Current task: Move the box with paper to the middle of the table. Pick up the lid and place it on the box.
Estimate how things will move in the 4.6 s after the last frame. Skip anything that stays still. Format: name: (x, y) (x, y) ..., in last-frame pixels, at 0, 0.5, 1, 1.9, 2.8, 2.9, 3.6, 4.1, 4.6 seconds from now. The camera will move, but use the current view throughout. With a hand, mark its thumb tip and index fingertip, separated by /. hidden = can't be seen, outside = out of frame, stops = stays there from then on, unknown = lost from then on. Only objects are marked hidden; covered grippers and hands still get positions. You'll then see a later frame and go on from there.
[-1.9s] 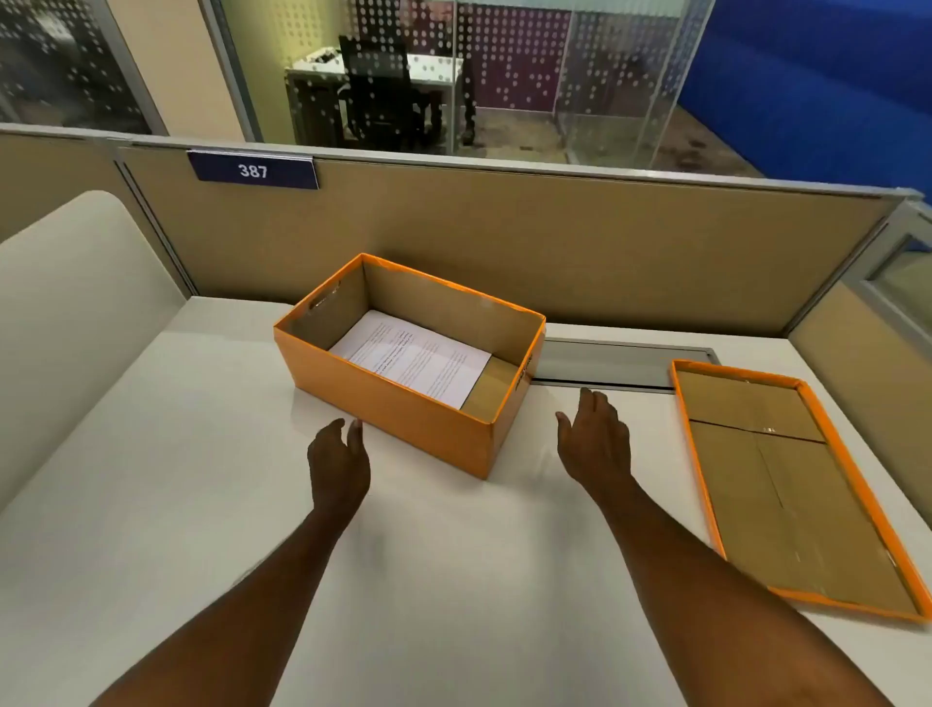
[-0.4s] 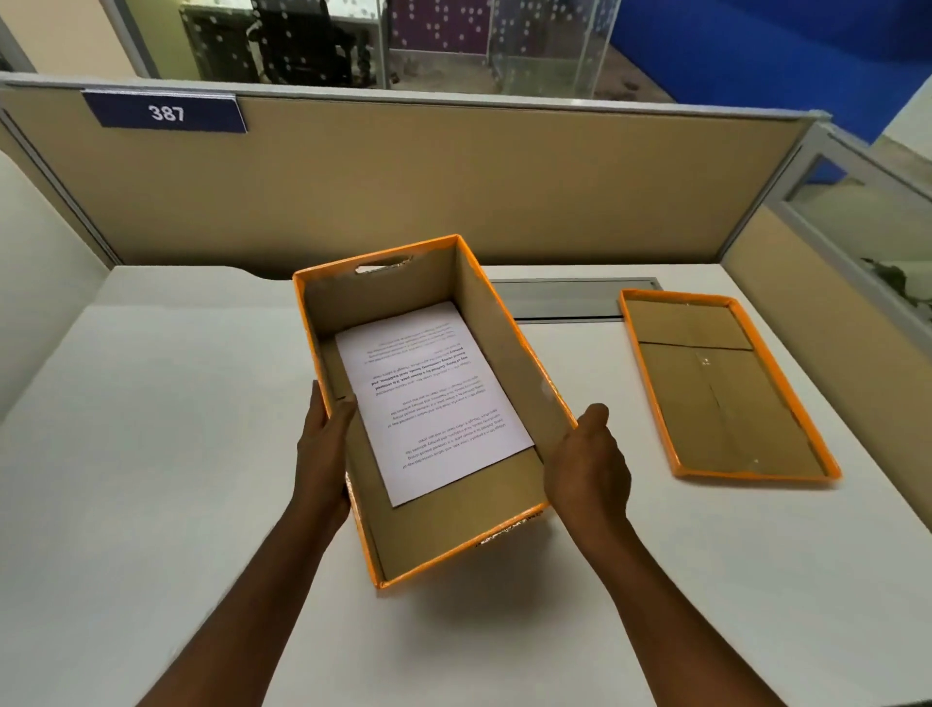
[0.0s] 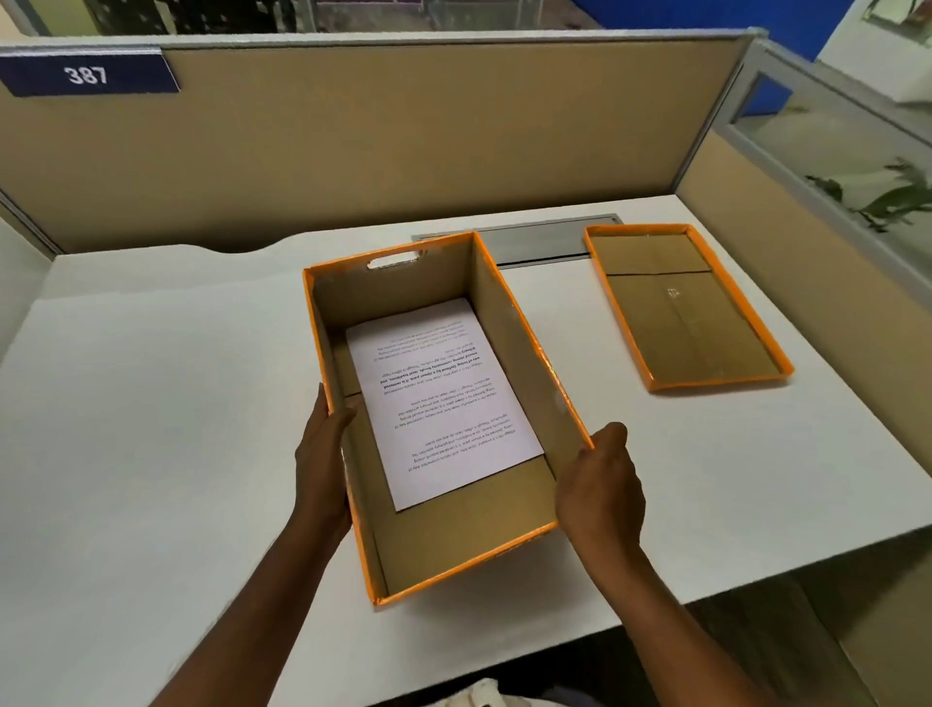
orange cardboard box with paper inside: (443, 413) (443, 451) (484, 613) stops
orange box lid: (681, 306) (681, 306) (681, 306) (697, 299) (765, 207) (710, 182) (553, 305) (501, 422) (447, 409)
left hand: (346, 401)/(345, 375) (350, 425)/(339, 408) (563, 358)/(544, 357) (658, 329)/(640, 347) (818, 182)/(747, 219) (821, 182)/(769, 224) (439, 284)/(454, 274) (410, 412)/(380, 376) (348, 426)/(340, 401)
right hand: (583, 455)/(591, 449) (575, 499)/(586, 494) (640, 400)/(666, 398) (759, 330)/(772, 339) (823, 262)/(842, 231) (791, 281)/(811, 242) (705, 313)/(701, 297) (605, 390)/(605, 377) (542, 375)/(555, 361)

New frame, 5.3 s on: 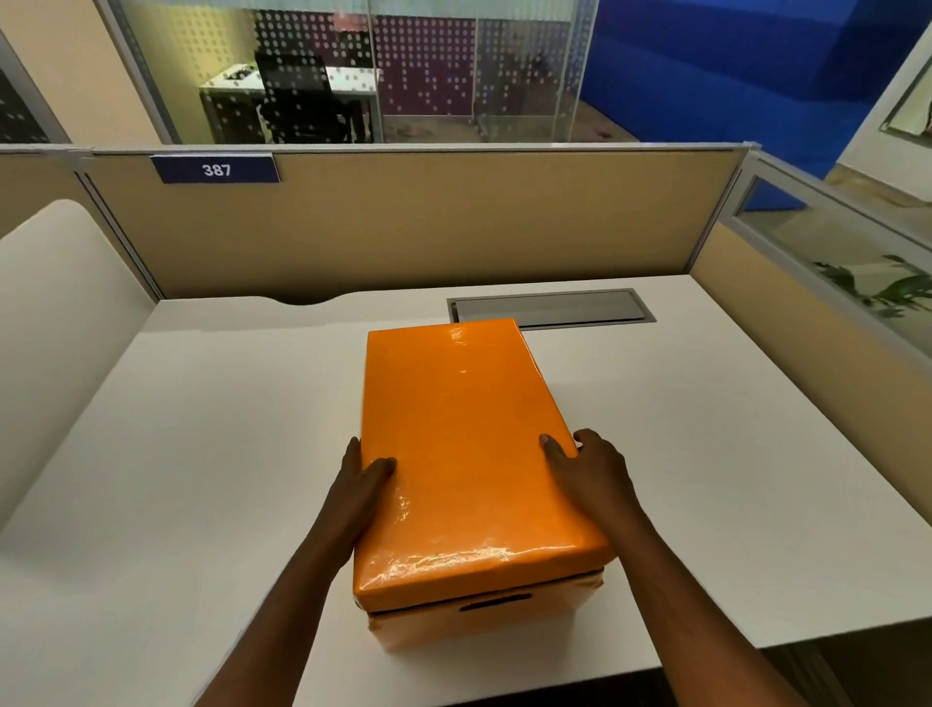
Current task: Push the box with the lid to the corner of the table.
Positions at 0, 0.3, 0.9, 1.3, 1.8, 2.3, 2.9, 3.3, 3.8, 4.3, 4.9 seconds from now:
orange cardboard box with paper inside: (484, 612) (484, 612) (484, 612) (484, 612) (484, 612) (484, 612) (484, 612) (484, 612) (484, 612) (501, 541) (87, 418)
orange box lid: (466, 455) (468, 453) (466, 450) (466, 455) (464, 461) (467, 460) (468, 466) (467, 468) (466, 460) (469, 461) (324, 392)
left hand: (389, 453)/(364, 438) (407, 463)/(381, 447) (389, 517)/(389, 556) (395, 530)/(393, 554) (393, 531)/(380, 546) (392, 403)/(360, 387) (401, 390)/(369, 370) (399, 389)/(368, 372) (350, 436)/(357, 443) (347, 546)/(375, 552) (164, 446)/(227, 458)
right hand: (545, 435)/(574, 433) (542, 447)/(565, 441) (543, 512)/(579, 505) (544, 533)/(580, 517) (542, 543)/(584, 517) (517, 416)/(550, 370) (510, 382)/(526, 358) (517, 378)/(527, 357) (563, 393)/(556, 393) (588, 491)/(553, 485) (408, 416)/(396, 419)

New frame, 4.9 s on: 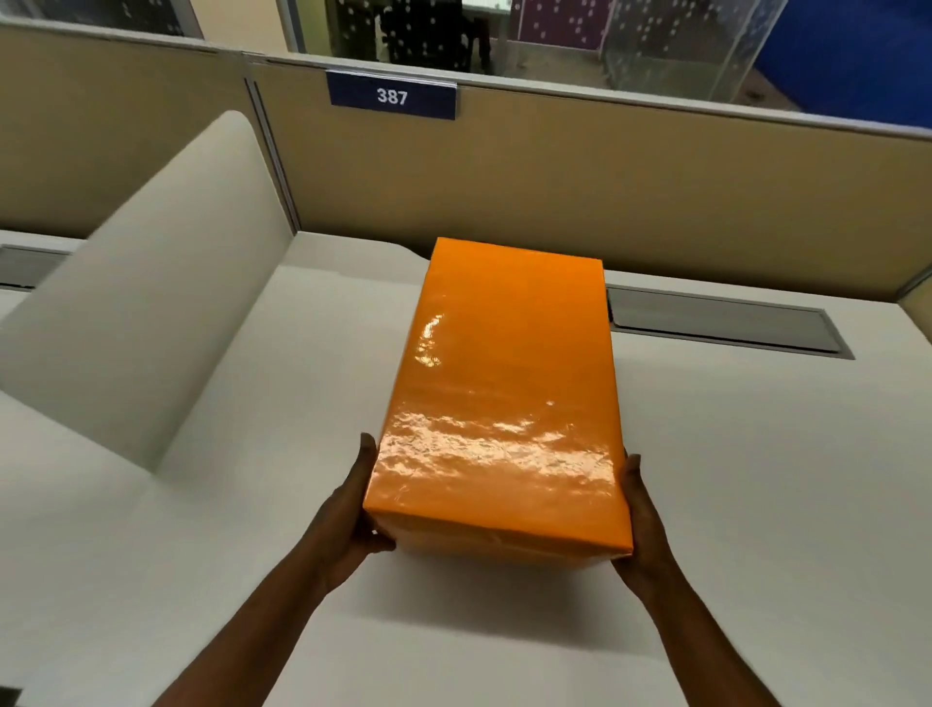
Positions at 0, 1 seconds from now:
orange cardboard box with paper inside: (495, 551) (303, 356)
orange box lid: (507, 394) (310, 244)
left hand: (356, 435)/(403, 451) (178, 291)/(214, 297)
right hand: (620, 454)/(582, 441) (377, 277)/(384, 272)

